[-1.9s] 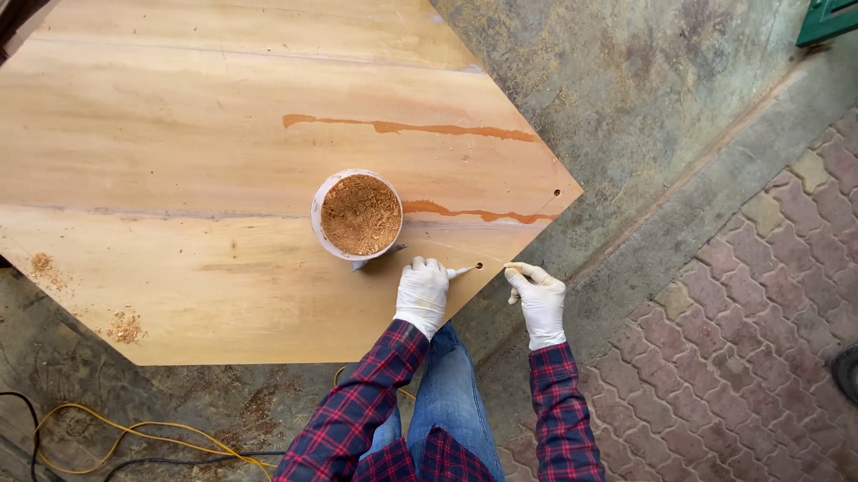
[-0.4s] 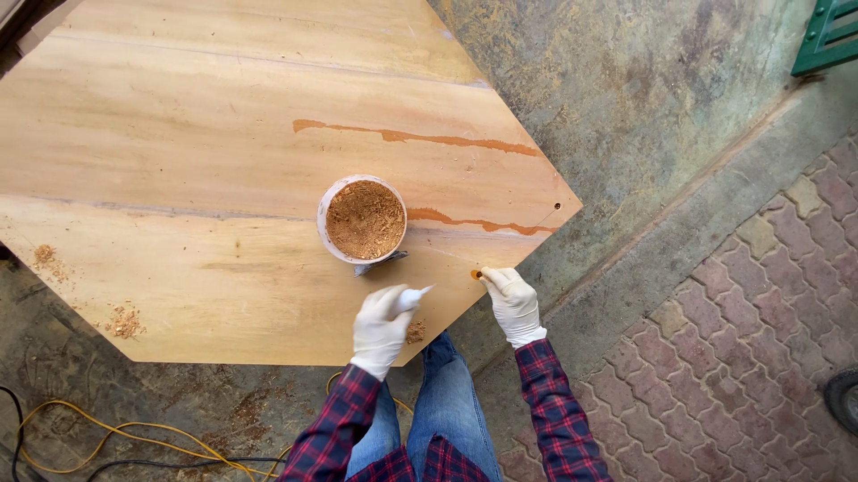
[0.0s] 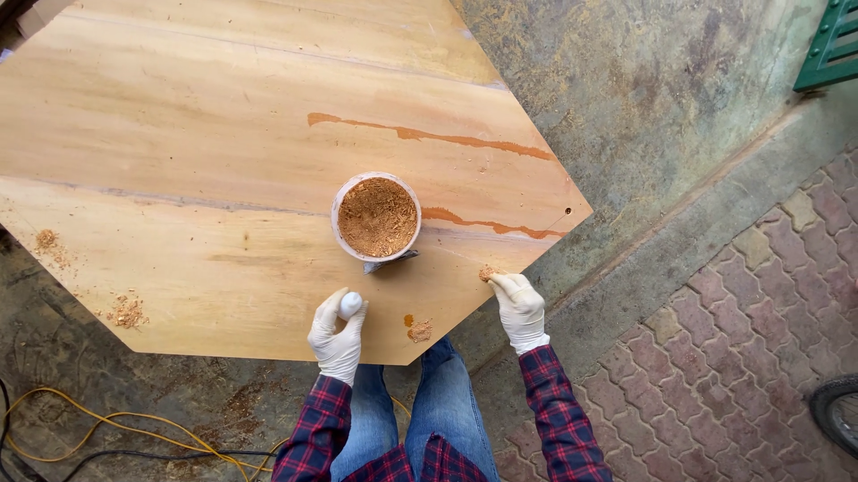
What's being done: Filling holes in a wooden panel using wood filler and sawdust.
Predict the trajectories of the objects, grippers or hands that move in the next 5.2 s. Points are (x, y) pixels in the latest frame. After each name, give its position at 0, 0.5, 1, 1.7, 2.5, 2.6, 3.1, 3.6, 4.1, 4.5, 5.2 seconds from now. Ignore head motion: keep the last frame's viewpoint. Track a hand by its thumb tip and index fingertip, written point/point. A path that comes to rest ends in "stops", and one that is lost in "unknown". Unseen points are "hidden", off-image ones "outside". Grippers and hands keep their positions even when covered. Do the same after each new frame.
small white glue bottle: (350, 304) (335, 300) (327, 292) (482, 261) (534, 218) (535, 218) (534, 215) (535, 209) (375, 307) (283, 299) (294, 300)
left hand: (365, 305)/(346, 291) (350, 295)/(324, 291) (344, 287)/(323, 282) (477, 270)/(479, 247) (516, 217)/(522, 197) (515, 216)/(521, 196) (521, 213)/(520, 199) (527, 210)/(524, 206) (391, 307)/(369, 294) (299, 288)/(277, 296) (309, 286)/(284, 297)
right hand: (493, 283)/(493, 272) (391, 253)/(389, 244) (354, 242)/(353, 239) (520, 202)/(515, 196) (597, 241)/(595, 236) (596, 241)/(594, 236) (586, 229)/(586, 224) (582, 229)/(581, 223) (570, 226)/(572, 217) (571, 225)/(575, 211) (423, 243)/(415, 232)

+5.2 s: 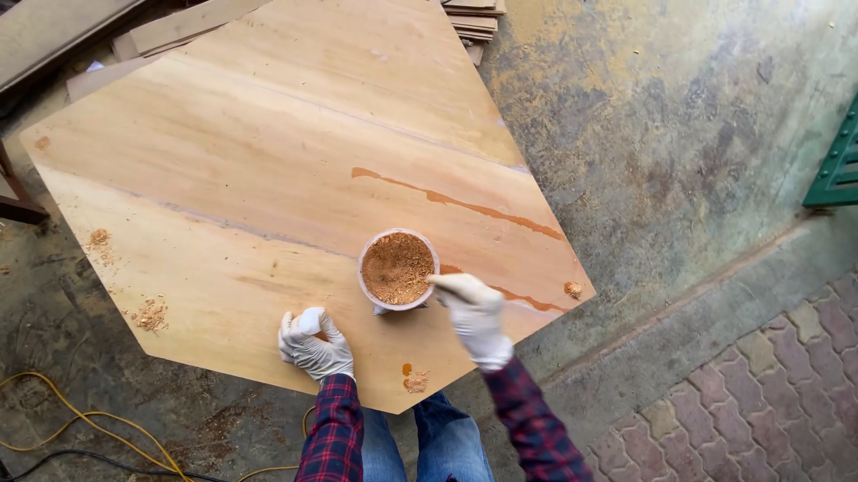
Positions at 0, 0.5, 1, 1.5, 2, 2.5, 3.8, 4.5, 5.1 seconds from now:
flat metal scraper blade: (382, 311) (382, 311) (377, 306) (489, 318) (485, 316) (493, 323) (492, 321) (442, 295) (414, 378)
right hand: (440, 287)/(434, 275) (412, 315)/(443, 276) (392, 326)/(399, 318) (491, 358)/(493, 336) (474, 353)/(481, 329) (484, 358)/(485, 335) (497, 364)/(495, 339) (462, 321)/(451, 298) (426, 406)/(413, 380)

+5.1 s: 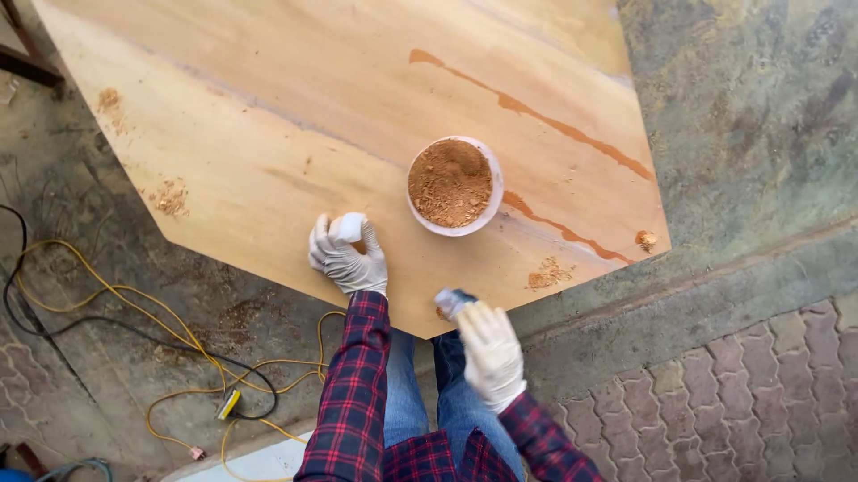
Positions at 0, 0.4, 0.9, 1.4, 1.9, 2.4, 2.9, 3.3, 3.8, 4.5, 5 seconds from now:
small white glue bottle: (349, 228) (347, 225) (348, 218) (350, 220) (357, 224) (456, 276) (455, 259) (567, 250) (598, 241) (601, 235) (587, 235)
flat metal scraper blade: (454, 303) (436, 298) (449, 296) (504, 245) (449, 306) (522, 275) (541, 279) (659, 284) (683, 293) (680, 290) (680, 286)
left hand: (366, 218)/(336, 219) (365, 217)/(334, 216) (368, 216)/(337, 214) (366, 214)/(337, 213) (377, 214)/(347, 211) (452, 285)/(453, 255) (465, 267)/(463, 240) (545, 254)/(567, 231) (582, 242)/(600, 223) (584, 238)/(600, 218) (555, 235)/(590, 218)
right hand: (474, 331)/(464, 302) (442, 333)/(438, 310) (450, 341)/(447, 314) (502, 279)/(499, 254) (458, 345)/(452, 317) (519, 308)/(520, 285) (548, 313)/(548, 282) (657, 313)/(665, 299) (680, 324)/(688, 310) stops

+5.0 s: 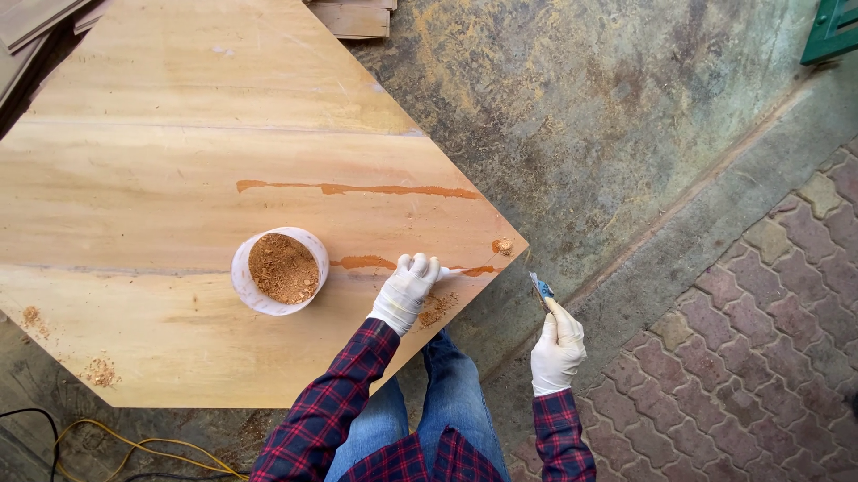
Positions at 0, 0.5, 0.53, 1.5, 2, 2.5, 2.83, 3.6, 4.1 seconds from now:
small white glue bottle: (442, 273) (430, 273) (429, 274) (311, 349) (302, 363) (247, 344) (321, 368) (339, 352) (342, 351)
flat metal scraper blade: (540, 287) (536, 285) (536, 285) (388, 285) (355, 367) (277, 338) (331, 332) (339, 325) (343, 326)
left hand: (418, 284)/(437, 259) (413, 285)/(423, 260) (415, 284)/(422, 260) (334, 338)/(314, 331) (323, 348)/(311, 346) (273, 326)/(263, 330) (335, 352)/(320, 349) (360, 346)/(350, 339) (365, 348)/(355, 338)
right hand: (551, 315)/(552, 300) (546, 312)/(547, 297) (545, 312)/(546, 297) (412, 318)/(403, 301) (315, 298)/(312, 283) (304, 276)/(304, 279) (441, 289)/(442, 281) (476, 285)/(473, 276) (465, 287)/(459, 270)

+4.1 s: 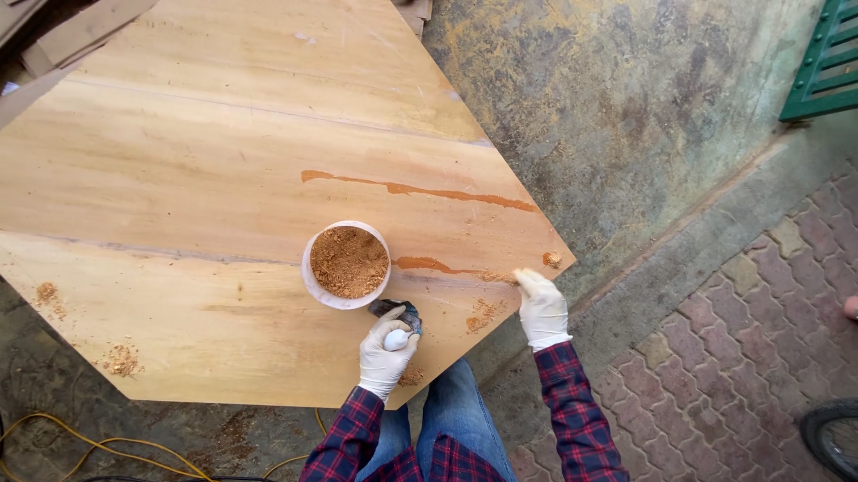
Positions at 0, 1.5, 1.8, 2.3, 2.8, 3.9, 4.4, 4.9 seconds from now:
small white glue bottle: (395, 340) (416, 299) (423, 289) (422, 287) (417, 286) (380, 296) (375, 299) (386, 298)
flat metal scraper blade: (397, 315) (516, 309) (549, 316) (545, 316) (544, 314) (537, 317) (533, 316) (529, 314)
left hand: (418, 338)/(409, 328) (409, 308)/(402, 292) (416, 294)/(409, 277) (410, 292)/(406, 274) (405, 292)/(401, 273) (381, 309)/(372, 297) (378, 314)/(375, 294) (385, 314)/(376, 305)
right hand: (521, 286)/(518, 269) (525, 324)/(522, 320) (560, 331)/(559, 322) (558, 329)/(558, 321) (557, 328)/(557, 320) (550, 327)/(550, 320) (547, 326)/(547, 320) (544, 324)/(544, 317)

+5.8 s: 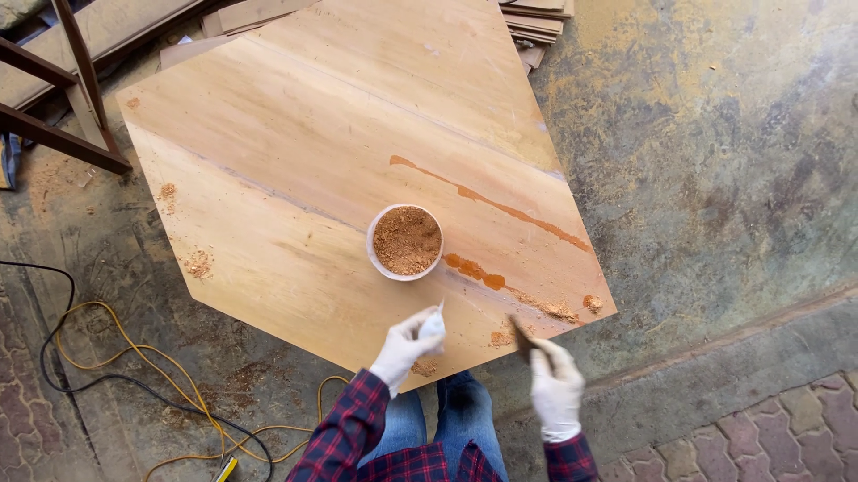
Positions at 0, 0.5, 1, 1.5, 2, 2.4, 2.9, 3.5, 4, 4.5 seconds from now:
small white glue bottle: (432, 327) (350, 331) (332, 318) (341, 316) (352, 326) (360, 330) (397, 341) (319, 282) (342, 285) (357, 280)
flat metal scraper blade: (521, 340) (364, 306) (346, 296) (354, 293) (364, 303) (373, 307) (414, 321) (477, 281) (476, 276) (557, 313)
left hand: (433, 331)/(431, 310) (354, 340)/(365, 320) (333, 324)/(344, 306) (342, 321)/(352, 304) (354, 331)/(363, 314) (363, 337)/(371, 318) (399, 353)/(410, 335) (337, 282)/(320, 266) (359, 283)/(342, 273) (372, 277)/(353, 270)
right hand: (539, 353)/(538, 341) (416, 267)/(409, 247) (406, 249)/(404, 247) (456, 270)/(457, 262) (486, 277)/(477, 269) (484, 279)/(475, 272) (427, 342)/(433, 304) (482, 302)/(486, 284) (486, 299)/(486, 275) (545, 334)/(547, 316)

